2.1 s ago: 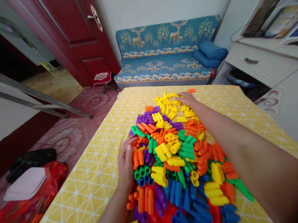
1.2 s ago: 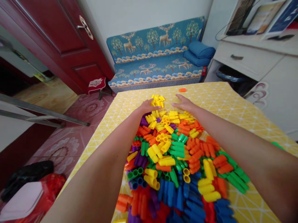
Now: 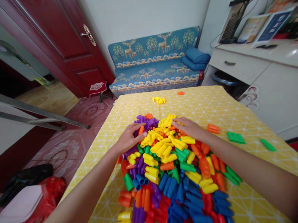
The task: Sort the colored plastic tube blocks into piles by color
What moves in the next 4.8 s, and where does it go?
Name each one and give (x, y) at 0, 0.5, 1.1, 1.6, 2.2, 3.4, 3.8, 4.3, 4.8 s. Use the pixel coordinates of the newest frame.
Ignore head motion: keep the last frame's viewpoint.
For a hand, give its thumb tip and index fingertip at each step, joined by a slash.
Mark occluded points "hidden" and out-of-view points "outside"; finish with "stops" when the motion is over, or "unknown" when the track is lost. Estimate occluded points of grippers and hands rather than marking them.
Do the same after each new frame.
pile of colored plastic tube blocks: (172, 170) (172, 172) (174, 174) (174, 174) (174, 174) (169, 179) (169, 178) (175, 172) (175, 172)
left hand: (146, 133)/(146, 125) (149, 135)/(151, 129) (162, 109)/(161, 106) (165, 110)/(163, 107) (168, 110)/(166, 107) (131, 144)/(135, 136) (146, 127)/(147, 122) (164, 110)/(165, 105) (167, 106)/(166, 101)
right hand: (173, 124)/(172, 121) (166, 120)/(164, 118) (172, 113)/(173, 115) (172, 115)/(171, 115) (172, 114)/(171, 115) (158, 136)/(160, 137) (182, 119)/(180, 118) (180, 120)/(180, 118) (179, 120)/(180, 118)

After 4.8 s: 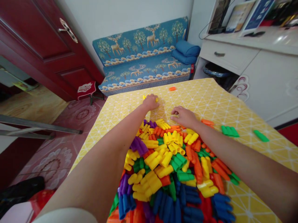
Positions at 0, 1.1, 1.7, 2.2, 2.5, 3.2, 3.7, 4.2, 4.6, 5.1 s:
pile of colored plastic tube blocks: (171, 172) (168, 176) (167, 186) (167, 196) (169, 177) (161, 194) (157, 194) (155, 172) (152, 179) (151, 177)
small bunch of yellow tube blocks: (151, 98) (151, 116) hidden hidden hidden hidden hidden hidden hidden hidden
left hand: (159, 103)/(157, 98) (160, 114)/(156, 115) (168, 149)/(164, 139) (114, 159)/(112, 146) (109, 163)/(109, 152) (132, 160)/(126, 139) (118, 219)/(115, 169) outside/(129, 194) (142, 183)/(137, 158) (109, 149)/(109, 139)
right hand: (172, 117)/(173, 115) (172, 116)/(173, 115) (171, 118)/(172, 115) (186, 140)/(178, 133) (228, 134)/(226, 126) (148, 151)/(152, 132) (194, 204)/(187, 157) outside/(183, 195) (161, 181)/(159, 156) (193, 124)/(190, 115)

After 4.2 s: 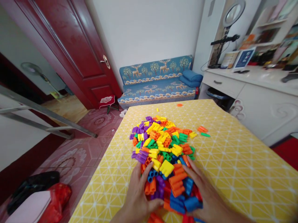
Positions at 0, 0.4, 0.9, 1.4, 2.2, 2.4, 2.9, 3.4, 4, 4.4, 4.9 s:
pile of colored plastic tube blocks: (165, 162) (164, 162) (164, 161) (161, 160) (159, 162) (159, 161) (159, 156) (158, 151) stops
left hand: (159, 201)/(151, 165) (159, 159)/(156, 143) (139, 137)/(138, 132) (140, 143)/(136, 135) (135, 143)/(134, 136) (135, 141)/(135, 135) (134, 132)/(137, 128) (137, 124)/(138, 120) (136, 125)/(139, 121) (136, 125)/(139, 122) (156, 120)/(156, 115)
right hand: (188, 209)/(186, 167) (172, 159)/(171, 142) (193, 127)/(192, 122) (172, 131)/(174, 125) (159, 131)/(156, 127) (179, 120)/(181, 118) (174, 115)/(172, 116) (179, 112)/(179, 108) (177, 111)/(179, 103) (177, 109)/(178, 107) (174, 113)/(172, 111)

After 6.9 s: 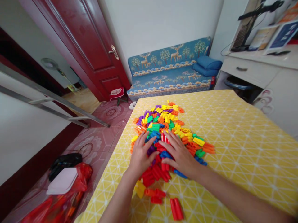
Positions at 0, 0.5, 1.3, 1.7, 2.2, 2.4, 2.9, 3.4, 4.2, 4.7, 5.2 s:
pile of colored plastic tube blocks: (164, 144) (163, 148) (167, 153) (168, 151) (166, 148) (168, 148) (173, 154) (167, 153) (167, 153) (162, 157) (164, 154)
left hand: (157, 152)/(156, 138) (157, 153)/(153, 138) (172, 112)/(167, 104) (174, 110)/(171, 108) (175, 113)/(172, 116) (178, 105)/(175, 102) (179, 105)/(175, 99) (184, 118)/(186, 118) (164, 143)/(166, 140) (147, 139)/(144, 131) unknown
right hand: (164, 160)/(160, 143) (184, 143)/(183, 134) (190, 125)/(188, 127) (190, 125)/(188, 128) (190, 125)/(188, 126) (190, 125)/(188, 126) (190, 125)/(188, 126) (191, 124)/(190, 124) (187, 125)/(184, 121) (156, 138)/(159, 123) (205, 155)/(205, 142)

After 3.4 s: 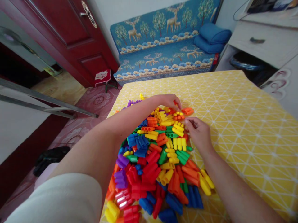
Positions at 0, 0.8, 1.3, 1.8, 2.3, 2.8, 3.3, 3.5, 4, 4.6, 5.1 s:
pile of colored plastic tube blocks: (154, 158) (152, 163) (145, 167) (149, 162) (150, 167) (157, 173) (159, 160) (160, 161) (163, 163) (162, 157) (164, 162)
left hand: (177, 111)/(180, 110) (142, 160)/(148, 151) (125, 144)/(123, 131) unknown
right hand: (186, 121)/(185, 120) (181, 123)/(177, 116) (137, 145)/(143, 121) (203, 170)/(203, 148) (170, 150)/(175, 130) (194, 132)/(194, 118) (183, 115)/(180, 106) (181, 115)/(179, 108) (185, 115)/(183, 111) (188, 115)/(184, 113) (188, 114)/(186, 109)

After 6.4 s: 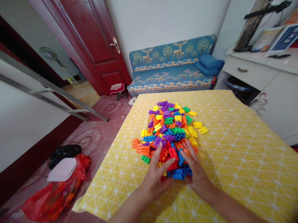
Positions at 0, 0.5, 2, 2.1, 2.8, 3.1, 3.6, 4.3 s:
pile of colored plastic tube blocks: (170, 136) (170, 136) (166, 143) (165, 143) (164, 144) (165, 144) (163, 144) (163, 144)
blue three-tube block: hidden hidden (201, 192) (201, 192) (201, 194) (198, 144) (182, 141) (182, 141)
left hand: (169, 172)/(175, 157) (151, 130)/(149, 121) (143, 127)/(144, 124) stops
right hand: (180, 169)/(181, 151) (192, 123)/(192, 115) (180, 112)/(176, 111) (177, 114)/(173, 113) (195, 200)/(200, 164) (192, 140)/(196, 126) (190, 120)/(184, 117) (169, 105)/(169, 105)

